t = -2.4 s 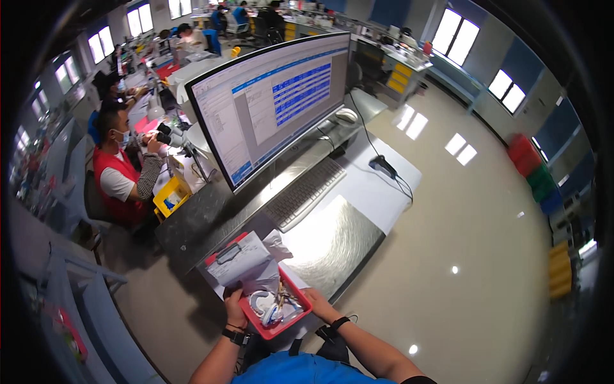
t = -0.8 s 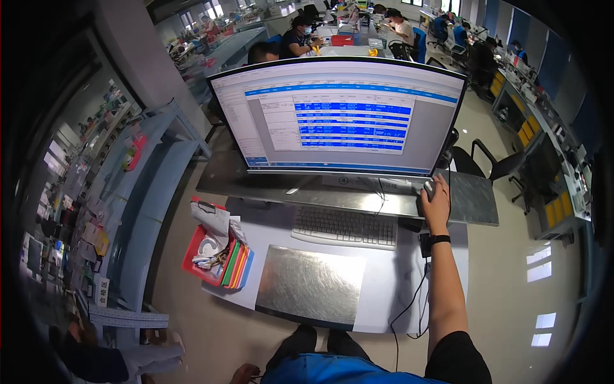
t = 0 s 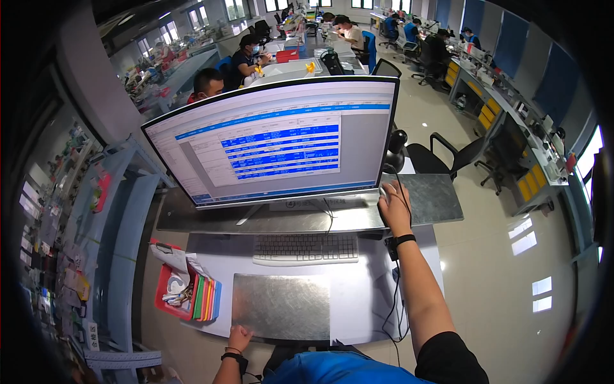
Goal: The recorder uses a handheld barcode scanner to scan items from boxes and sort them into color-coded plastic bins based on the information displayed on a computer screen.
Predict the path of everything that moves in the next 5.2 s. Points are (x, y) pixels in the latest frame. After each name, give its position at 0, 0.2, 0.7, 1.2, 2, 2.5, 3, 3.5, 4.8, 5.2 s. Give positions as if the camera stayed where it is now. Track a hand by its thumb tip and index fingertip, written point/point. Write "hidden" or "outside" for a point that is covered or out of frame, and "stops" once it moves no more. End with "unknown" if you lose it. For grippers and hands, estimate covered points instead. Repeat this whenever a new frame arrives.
left hand: (253, 334)/(244, 334) (253, 335)/(244, 334) (256, 334)/(247, 334) (258, 332)/(250, 332) (259, 332)/(251, 331) (259, 332)/(250, 331) (222, 330)/(229, 335) (210, 330)/(220, 335) (218, 330)/(217, 334) (208, 329)/(209, 333)
right hand: (385, 197)/(387, 185) (383, 198)/(385, 186) (386, 200)/(388, 184) (384, 201)/(387, 190) (384, 202)/(385, 190) (385, 202)/(388, 191) (386, 198)/(389, 184) (388, 198)/(393, 187) (392, 196)/(394, 181) (351, 267)/(350, 257)

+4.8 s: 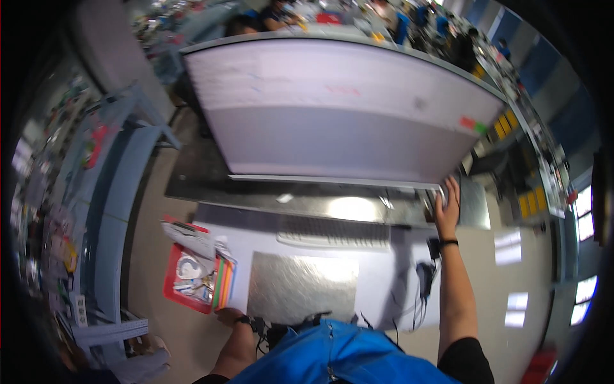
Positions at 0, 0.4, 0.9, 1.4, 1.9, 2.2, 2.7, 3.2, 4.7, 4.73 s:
right hand: (441, 195)/(446, 181) (384, 256)/(383, 245) (379, 249)/(381, 237) (384, 245)/(386, 235) (352, 251)/(354, 236) (354, 250)/(356, 237) (352, 251)/(355, 238) (402, 254)/(398, 253) (434, 196)/(440, 189) (433, 196)/(440, 189)

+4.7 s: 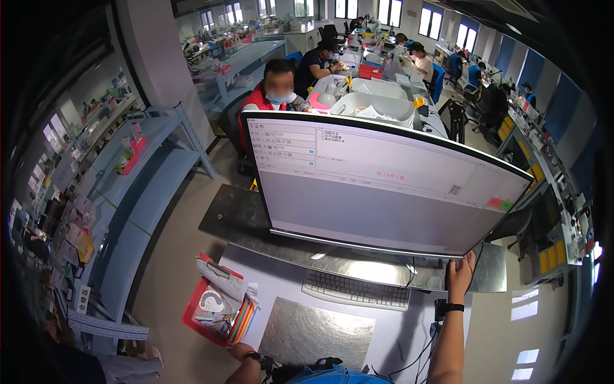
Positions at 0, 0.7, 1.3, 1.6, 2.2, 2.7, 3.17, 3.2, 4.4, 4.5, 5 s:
red plastic bin with clipped papers: (214, 307) (214, 307) (214, 307) (214, 307) (214, 310) (207, 279) (238, 357) (248, 365) (380, 379) stops
green plastic bin with dental models: (237, 323) (237, 323) (237, 323) (237, 323) (237, 323) (237, 323) (237, 323) (237, 323) (237, 323) (237, 323) (222, 316)
handheld barcode scanner: (435, 332) (435, 332) (435, 332) (435, 332) (437, 329) (445, 342) (404, 375) (401, 375) (386, 369) (380, 369) (351, 368)
left hand: (224, 340)/(227, 345) (226, 338)/(227, 344) (222, 330)/(233, 334) (200, 335)/(203, 341) (177, 295)/(184, 295) (195, 288)/(193, 277) (202, 323)/(205, 310) (212, 330)/(215, 316) (195, 295)/(190, 289) (202, 298)/(197, 294) (205, 296)/(200, 293)
right hand: (456, 262)/(463, 255) (458, 260)/(468, 250) (442, 301)/(446, 290) (421, 356)/(429, 346) (437, 337)/(449, 331) (434, 349)/(440, 349) (387, 381)/(391, 379) (384, 382)/(388, 380) (373, 380)/(377, 376) (367, 380)/(371, 376) (340, 377)/(346, 374)

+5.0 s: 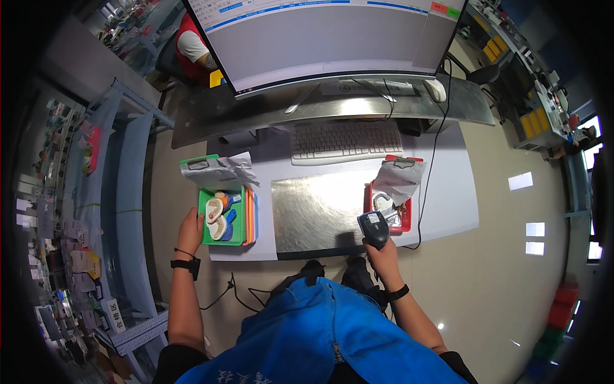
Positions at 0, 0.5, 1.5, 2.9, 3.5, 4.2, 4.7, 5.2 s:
green plastic bin with dental models: (222, 215) (225, 216) (340, 209) (379, 204) stops
pink plastic bin with several gray models: (247, 215) (247, 215) (247, 215) (247, 215) (225, 217) (333, 208) stops
yellow plastic bin: (250, 215) (250, 215) (250, 215) (250, 215) (250, 215) (250, 215) (250, 215) (231, 215)
handheld barcode scanner: (373, 228) (379, 229) (381, 227) (366, 228) (353, 225) (364, 229) (360, 227) (326, 229)
left hand: (203, 215)/(198, 215) (199, 213)/(194, 213) (315, 214)/(309, 208) (198, 218)/(193, 212) (205, 218)/(198, 214) (314, 218)/(306, 215) (314, 219)/(308, 211) (216, 222)/(211, 220)
right hand: (366, 241)/(371, 237) (370, 241)/(375, 236) (369, 243)/(374, 231) (359, 246)/(362, 236) (347, 240)/(350, 230) (354, 244)/(357, 234) (354, 242)/(356, 231) (325, 241)/(329, 237)

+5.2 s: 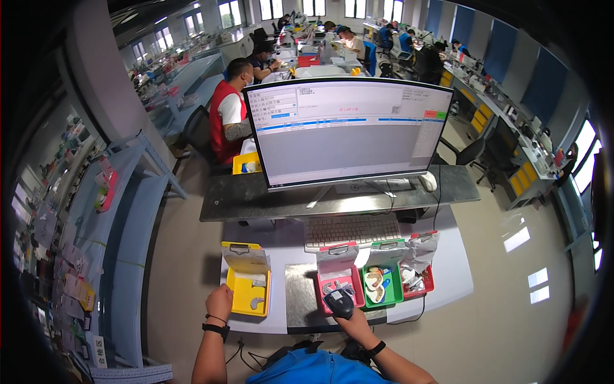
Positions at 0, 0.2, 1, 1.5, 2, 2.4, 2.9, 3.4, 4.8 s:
yellow plastic bin: (248, 290) (247, 288) (294, 283) (298, 292) stops
pink plastic bin with two gray models: (252, 292) (252, 292) (252, 292) (252, 292) (252, 292) (253, 294) (226, 296) stops
handheld barcode scanner: (339, 303) (332, 303) (329, 306) (346, 304) (316, 307) (278, 302) (284, 302) (281, 304) (286, 302)
left hand: (232, 294)/(227, 291) (233, 288)/(226, 286) (274, 289)/(268, 288) (281, 296)/(274, 288) (278, 309)/(277, 301) (232, 294)/(227, 291) (209, 298)/(205, 298) (211, 297)/(206, 298) (215, 298)/(213, 294)
right hand: (335, 316)/(338, 313) (328, 315)/(331, 311) (324, 321)/(322, 312) (338, 321)/(342, 309) (312, 324)/(313, 313) (273, 319)/(278, 308) (279, 316)/(282, 313) (275, 319)/(281, 309) (282, 315)/(285, 307)

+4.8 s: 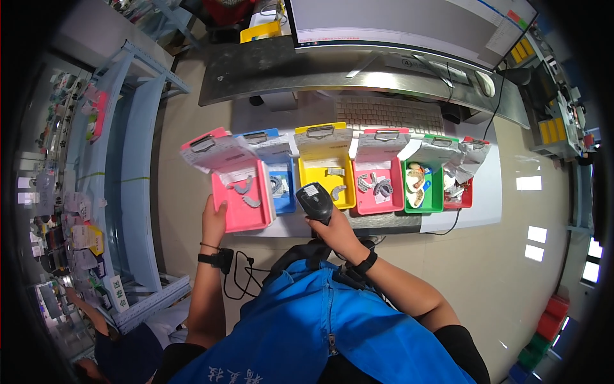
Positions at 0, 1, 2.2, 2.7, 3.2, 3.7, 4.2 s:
pink plastic bin with two gray models: (241, 198) (252, 192) (256, 202) stops
white plastic bin: (268, 194) (290, 192) hidden hidden hidden hidden hidden
handheld barcode scanner: (315, 202) (477, 192) (491, 184) hidden hidden hidden hidden
left hand: (225, 201)/(222, 196) (239, 196)/(233, 186) (241, 226)/(245, 222) (241, 222)/(247, 216) stops
right hand: (309, 219)/(313, 208) (469, 197)/(474, 198) (477, 83)/(486, 72) (479, 86)/(482, 74) stops

